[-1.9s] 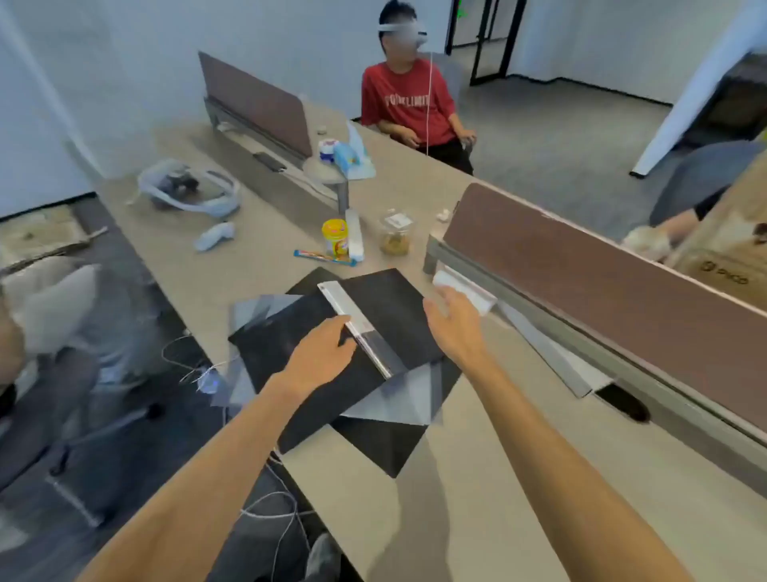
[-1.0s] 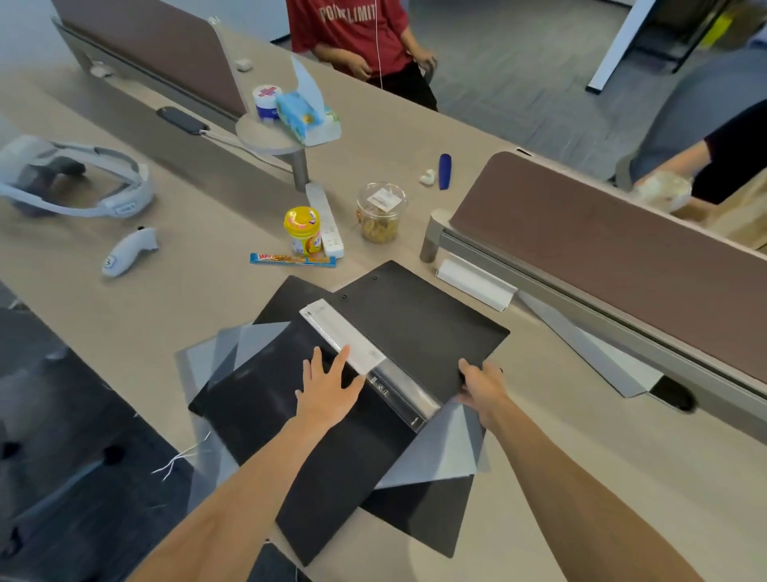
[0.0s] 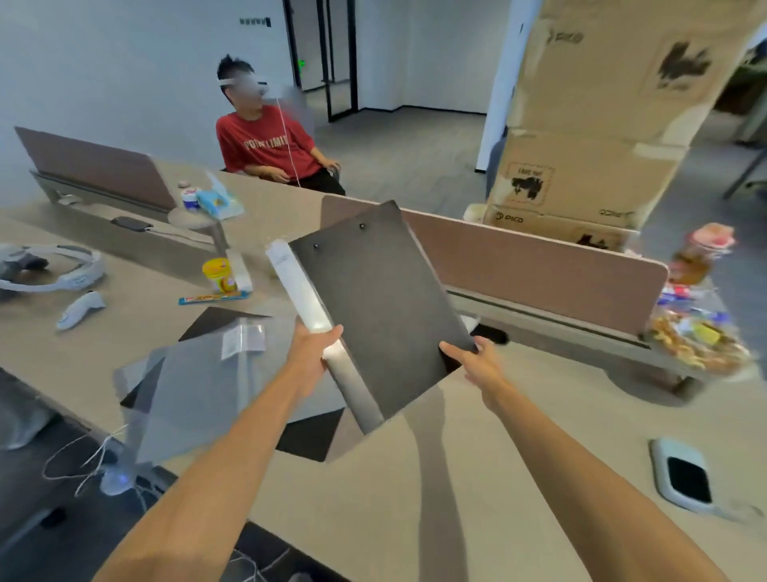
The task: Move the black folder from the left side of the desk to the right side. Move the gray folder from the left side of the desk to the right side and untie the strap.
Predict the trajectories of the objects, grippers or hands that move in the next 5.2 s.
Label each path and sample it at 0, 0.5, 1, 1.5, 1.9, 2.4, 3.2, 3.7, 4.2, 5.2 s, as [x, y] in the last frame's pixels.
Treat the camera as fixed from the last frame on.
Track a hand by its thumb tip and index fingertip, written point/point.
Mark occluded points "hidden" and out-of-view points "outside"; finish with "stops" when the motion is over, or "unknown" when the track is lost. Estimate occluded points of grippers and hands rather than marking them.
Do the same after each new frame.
black folder with white spine label: [378, 314] [518, 437] [515, 443] stops
translucent gray folder with string closure: [228, 386] [228, 386] [228, 386] [245, 376] [243, 372] [282, 298] [385, 401] [347, 419] stops
left hand: [343, 332]/[330, 315] [468, 411]/[456, 381] [394, 433]/[400, 417] [273, 435]/[290, 388] [259, 422]/[287, 387] [245, 322]/[234, 320] [352, 385]/[348, 368] [363, 438]/[369, 403] [356, 443]/[364, 396] [354, 439]/[363, 397]
right hand: [443, 343]/[462, 336] [575, 462]/[572, 451] [452, 423]/[444, 415] [344, 389]/[347, 384] [337, 365]/[343, 374] [348, 314]/[342, 296] [459, 420]/[465, 433] [432, 440]/[432, 452] [364, 426]/[366, 435] [397, 413]/[401, 418]

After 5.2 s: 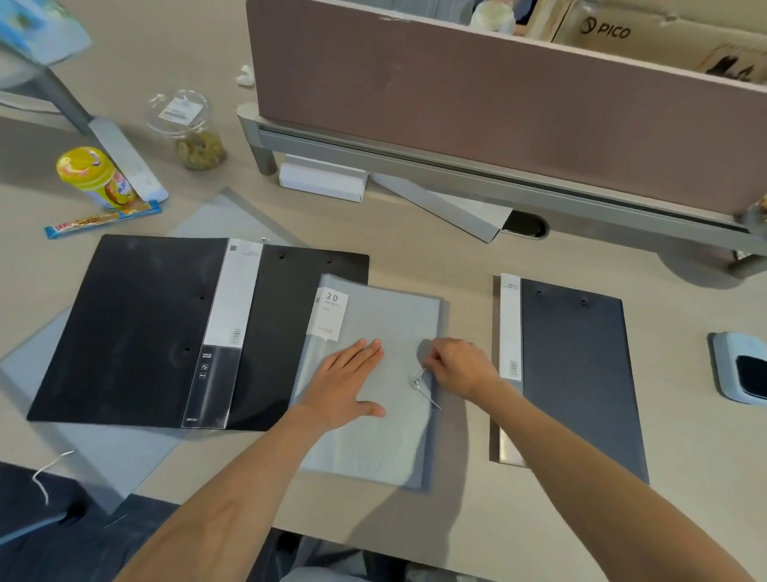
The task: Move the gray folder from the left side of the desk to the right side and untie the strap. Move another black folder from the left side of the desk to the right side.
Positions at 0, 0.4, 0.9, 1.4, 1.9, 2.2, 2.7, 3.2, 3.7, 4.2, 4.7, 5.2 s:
translucent gray folder with string closure: [369, 382] [368, 383] [368, 383] [376, 388] [418, 369] [501, 364] [570, 383] [569, 369] stops
black folder with white spine label: [219, 334] [219, 334] [219, 334] [219, 334] [219, 334] [219, 334] [219, 334] [219, 334] [219, 334] [223, 333] [217, 328] [273, 241]
left hand: [386, 408]/[380, 344] [388, 406]/[381, 344] [383, 406]/[376, 345] [335, 367]/[314, 344] [377, 339]/[363, 309] [459, 332]/[447, 301] [518, 372]/[515, 333] [503, 364]/[490, 335] [319, 362]/[314, 340] [256, 365]/[230, 317] [247, 351]/[205, 308] [160, 248]/[130, 208]
right hand: [430, 360]/[435, 363] [435, 416]/[422, 404] [440, 365]/[436, 366] [453, 396]/[445, 392] [487, 370]/[490, 359] [570, 371]/[576, 357] [627, 386]/[633, 389] [590, 350]/[582, 337] [390, 343]/[384, 332] [325, 321]/[348, 302] [331, 298]/[334, 271] [363, 219]/[363, 177]

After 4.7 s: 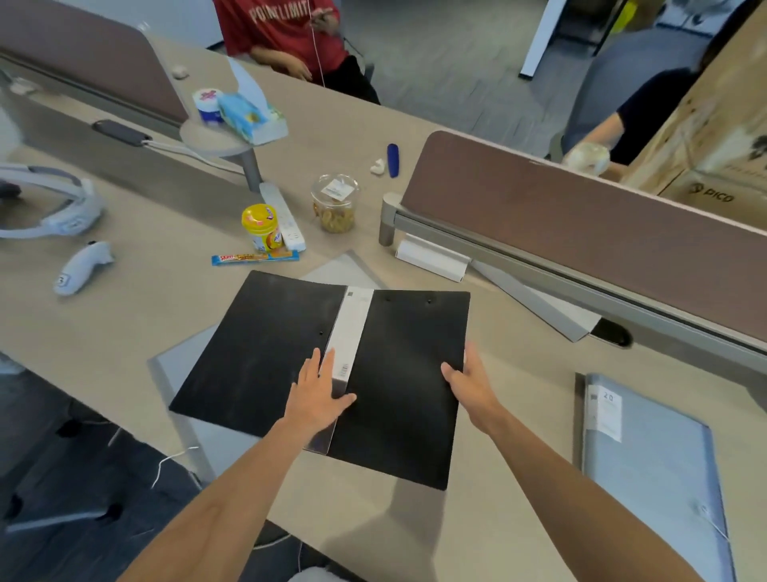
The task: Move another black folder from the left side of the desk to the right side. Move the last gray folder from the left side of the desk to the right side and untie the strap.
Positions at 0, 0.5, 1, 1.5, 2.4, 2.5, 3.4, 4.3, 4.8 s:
translucent gray folder with string closure: [653, 474] [653, 474] [653, 474] [653, 474] [646, 489] [620, 481] [523, 460] [656, 488] [656, 488]
black folder with white spine label: [339, 366] [446, 312] [498, 436] [515, 450] [515, 450] [515, 450] hidden hidden hidden
left hand: [356, 392]/[328, 347] [384, 305]/[364, 272] [452, 402]/[443, 376] [542, 455]/[540, 427] [631, 457]/[614, 445] [603, 449]/[593, 440] [494, 426]/[485, 411] [602, 441]/[585, 444] [398, 427]/[386, 397]
right hand: [443, 363]/[448, 339] [515, 310]/[517, 277] [561, 426]/[560, 398] [687, 507]/[680, 485] [717, 499]/[708, 494] [686, 478]/[683, 473] [589, 467]/[590, 476] [686, 475]/[679, 457] [466, 405]/[458, 395]

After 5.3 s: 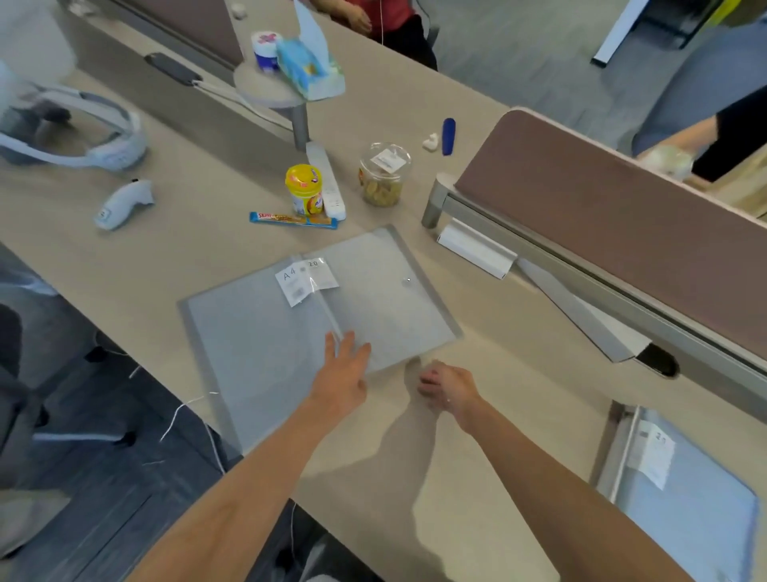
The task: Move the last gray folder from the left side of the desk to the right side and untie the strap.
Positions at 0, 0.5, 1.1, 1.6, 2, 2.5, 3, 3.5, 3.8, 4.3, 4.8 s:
translucent gray folder with string closure: [321, 326] [363, 347] [560, 302] [521, 378] [428, 405] [409, 392] stops
left hand: [355, 379]/[364, 345] [368, 384]/[388, 364] [545, 353]/[508, 326] [483, 403]/[476, 378] [398, 406]/[389, 387] [437, 431]/[440, 373] [437, 430]/[423, 359] [440, 429]/[425, 358] [437, 429]/[426, 359] [440, 428]/[426, 357] [418, 405]/[405, 359]
right hand: [428, 366]/[422, 375] [490, 338]/[487, 333] [673, 398]/[681, 376] [629, 411]/[604, 411] [533, 430]/[525, 435] [485, 418]/[481, 415] [454, 386]/[454, 379] [464, 430]/[466, 429] [450, 388]/[456, 386] [476, 444]/[470, 433] [470, 422]/[468, 422]

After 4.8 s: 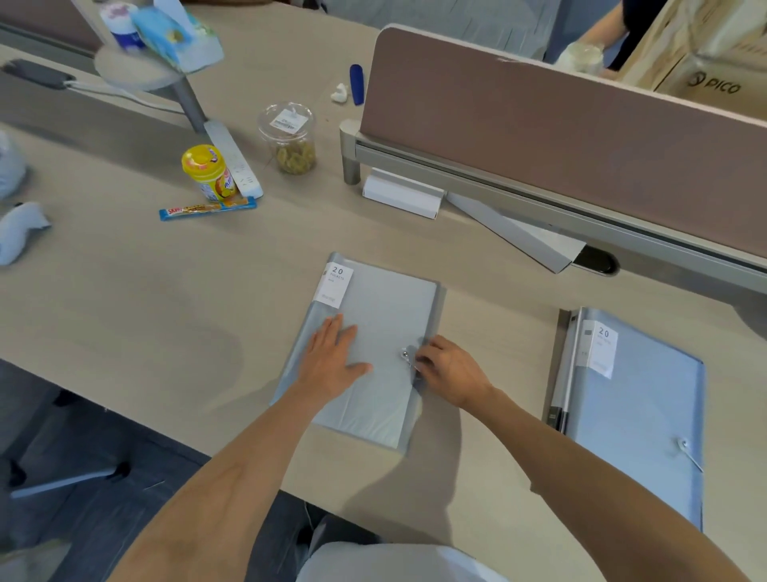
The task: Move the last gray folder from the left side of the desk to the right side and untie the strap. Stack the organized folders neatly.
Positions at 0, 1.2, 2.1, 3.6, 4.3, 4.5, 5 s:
translucent gray folder with string closure: [362, 352] [586, 389] [635, 434] [696, 368] [692, 343] [697, 358] [707, 424]
left hand: [369, 361]/[350, 320] [537, 356]/[528, 339] [622, 410]/[588, 396] [639, 345]/[616, 292] [630, 344]/[603, 290] [637, 353]/[611, 299] [678, 399]/[627, 358]
right hand: [422, 364]/[422, 365] [671, 407]/[669, 406] [697, 439]/[687, 444] outside [714, 380]/[765, 381] [720, 395]/outside [761, 447]/outside

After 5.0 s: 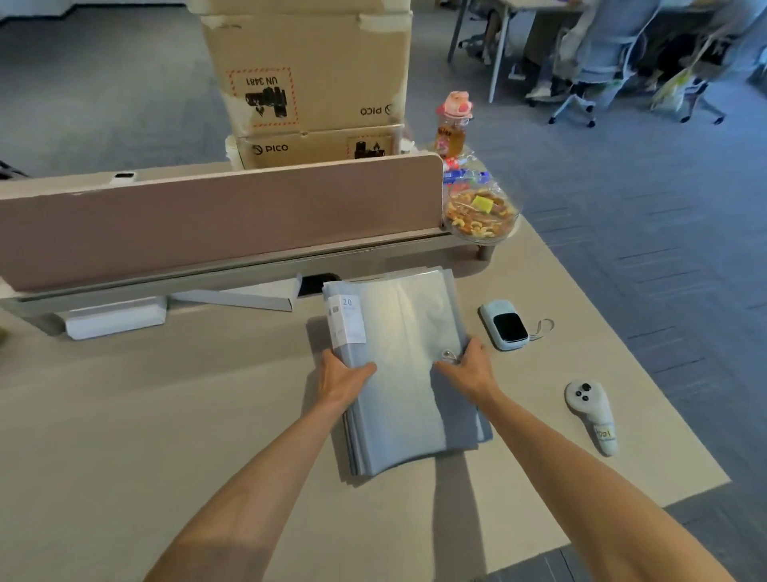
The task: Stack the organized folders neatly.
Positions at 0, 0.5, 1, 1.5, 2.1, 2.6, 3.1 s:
translucent gray folder with string closure: [405, 370] [441, 366] [445, 361] [447, 363] [453, 361] stops
left hand: [373, 366]/[340, 355] [418, 354]/[382, 355] [425, 348]/[383, 344] [427, 350]/[385, 351] [432, 347]/[392, 341] [432, 342]/[393, 332] [417, 342]/[388, 338]
right hand: [436, 365]/[458, 345] [470, 359]/[478, 354] [490, 354]/[494, 361] [505, 356]/[502, 366] [510, 356]/[503, 367] [505, 361]/[500, 363] [503, 350]/[503, 356]

